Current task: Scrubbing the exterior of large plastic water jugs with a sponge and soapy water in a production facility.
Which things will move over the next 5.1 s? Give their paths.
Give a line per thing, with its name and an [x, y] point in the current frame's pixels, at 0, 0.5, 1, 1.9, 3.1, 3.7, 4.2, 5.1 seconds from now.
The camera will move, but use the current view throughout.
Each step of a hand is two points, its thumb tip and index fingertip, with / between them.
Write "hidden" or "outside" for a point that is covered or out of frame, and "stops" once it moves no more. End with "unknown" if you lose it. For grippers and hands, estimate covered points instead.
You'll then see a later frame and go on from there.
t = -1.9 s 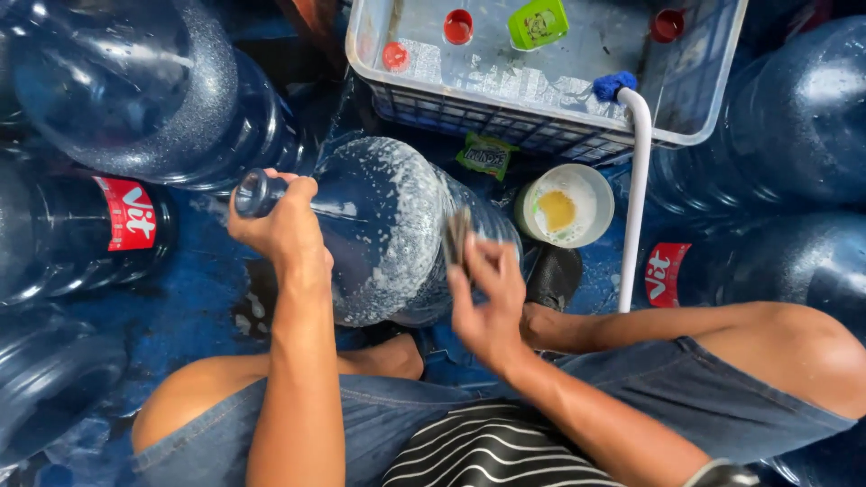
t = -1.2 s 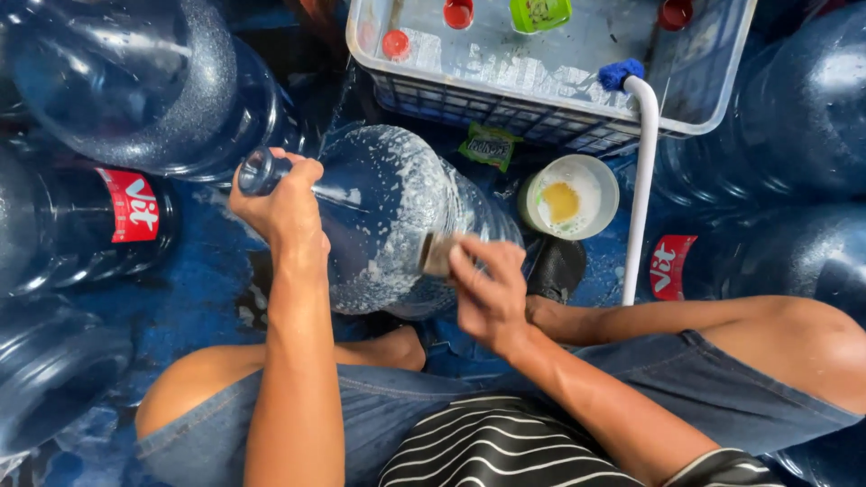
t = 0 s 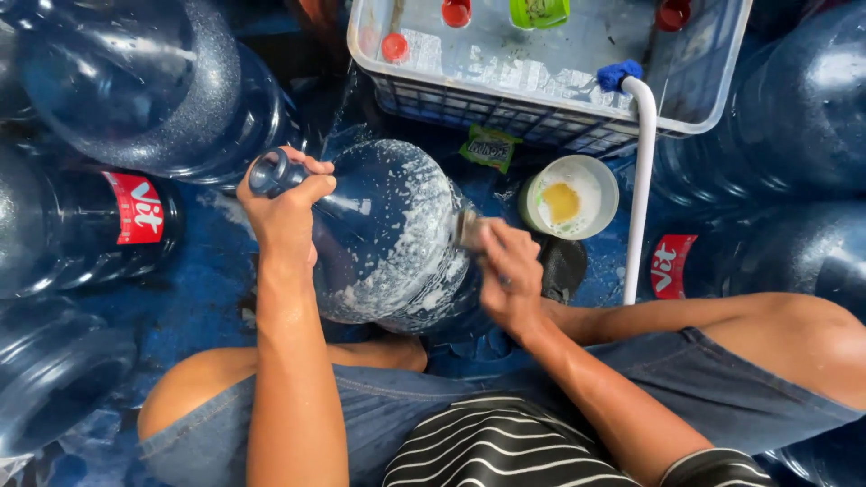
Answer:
soapy blue water jug: [386, 233] [383, 231] [384, 222] [392, 222] [388, 234] [389, 235] [389, 237] [391, 210]
small brown sponge: [468, 231] [461, 224] [417, 266] [473, 225] [458, 182] [462, 242] [455, 212] [458, 230]
left hand: [334, 182]/[306, 163] [317, 156]/[261, 155] [293, 165]/[236, 175] [337, 195]/[295, 171] [340, 179]/[310, 165] [338, 176]/[301, 156] [325, 171]/[270, 157] [347, 172]/[301, 149]
right hand: [474, 254]/[472, 237] [470, 248]/[471, 224] [444, 275]/[435, 255] [478, 254]/[476, 232] [465, 209]/[467, 187] [475, 262]/[468, 240] [467, 241]/[463, 214] [463, 256]/[468, 227]

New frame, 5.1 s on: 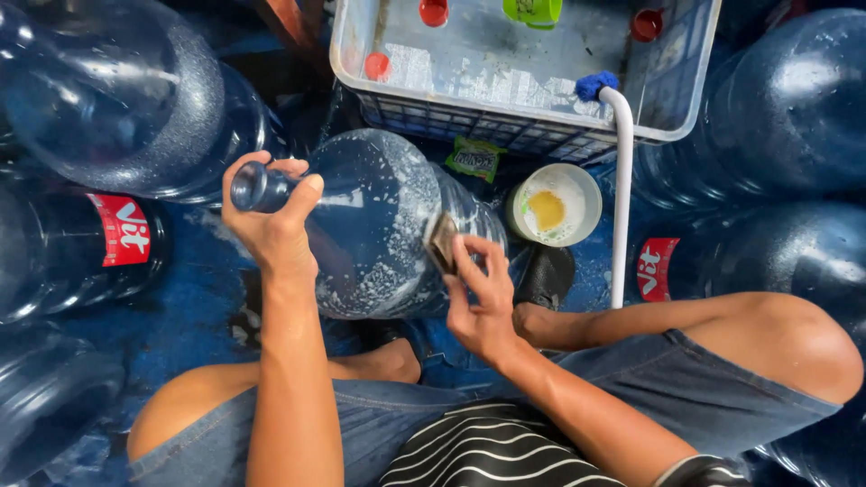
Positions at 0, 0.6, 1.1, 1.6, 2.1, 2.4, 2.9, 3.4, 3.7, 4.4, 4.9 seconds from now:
soapy blue water jug: [376, 223] [377, 233] [382, 235] [378, 237] [377, 233] [380, 237] [372, 236] [374, 238] [369, 233] [370, 241] [379, 244]
small brown sponge: [442, 241] [457, 211] [450, 268] [440, 273] [450, 238] [444, 182] [448, 210] [454, 201] [440, 250] [441, 263] [475, 217]
left hand: [331, 186]/[284, 165] [321, 190]/[283, 179] [309, 193]/[273, 183] [308, 199]/[284, 188] [319, 196]/[285, 181] [323, 197]/[289, 186] [313, 193]/[278, 183] [318, 195]/[285, 178] [305, 194]/[270, 181] [314, 196]/[286, 184] [325, 207]/[295, 184]
right hand: [449, 266]/[452, 237] [464, 241]/[471, 204] [430, 300]/[444, 261] [430, 302]/[441, 276] [443, 264]/[446, 240] [453, 206]/[458, 191] [449, 238]/[453, 213] [472, 234]/[464, 198] [453, 273]/[435, 255] [463, 267]/[445, 248] [494, 238]/[477, 207]

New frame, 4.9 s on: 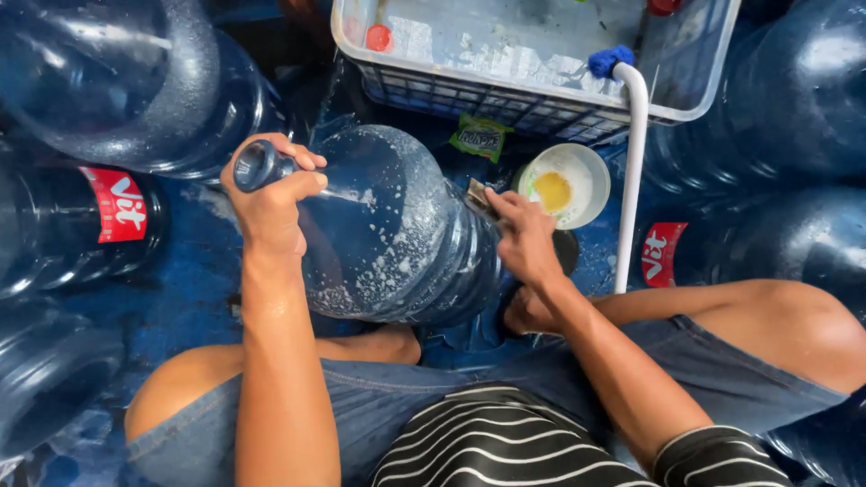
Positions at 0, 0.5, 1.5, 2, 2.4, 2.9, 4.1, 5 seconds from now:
small brown sponge: [482, 199] [471, 183] [452, 153] [467, 181] [433, 256] [465, 241] [466, 179] [436, 208]
left hand: [328, 184]/[297, 159] [327, 190]/[285, 166] [324, 188]/[288, 165] [299, 176]/[261, 160] [279, 164]/[241, 166] [278, 162]/[239, 166] [320, 186]/[289, 162] [285, 166]/[254, 162]
right hand: [501, 220]/[484, 188] [562, 192]/[562, 198] [470, 174]/[460, 151] [480, 218]/[481, 178] [470, 261]/[444, 240] [471, 278]/[452, 251] [481, 199]/[471, 166] [432, 233]/[437, 197]

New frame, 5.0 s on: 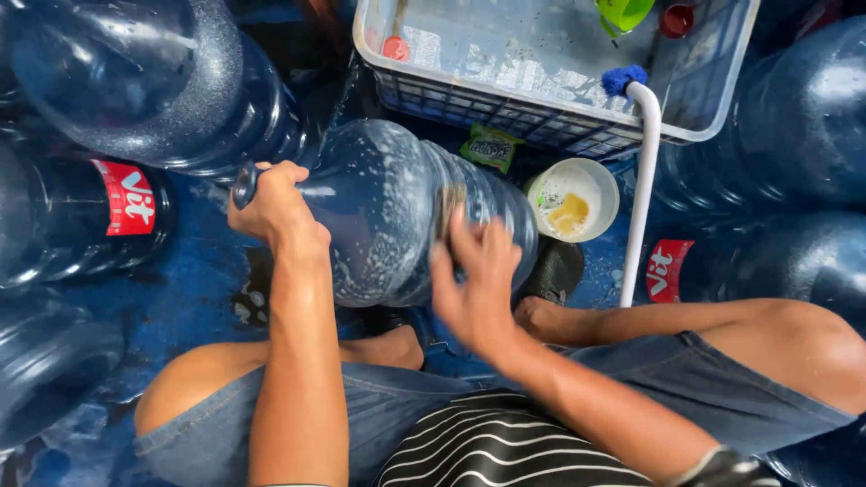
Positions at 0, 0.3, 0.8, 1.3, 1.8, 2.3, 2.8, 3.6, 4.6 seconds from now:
soapy blue water jug: [392, 214] [397, 213] [397, 210] [398, 213] [397, 216] [416, 225] [413, 226] [420, 226] [399, 213]
small brown sponge: [449, 214] [469, 206] [446, 240] [460, 266] [471, 248] [478, 165] [488, 179] [484, 172] [476, 200]
left hand: [301, 167]/[270, 162] [293, 162]/[262, 168] [292, 165]/[256, 164] [299, 165]/[263, 164] [301, 165]/[267, 166] [348, 176]/[317, 160] [346, 179]/[312, 166] [355, 179]/[324, 161] [295, 159]/[250, 175]
right hand: [444, 238]/[451, 203] [475, 235]/[469, 207] [478, 256]/[471, 230] [483, 278]/[462, 257] [461, 278]/[468, 249] [483, 178]/[482, 171] [505, 186]/[507, 172] [502, 189]/[495, 175] [498, 233]/[489, 202]

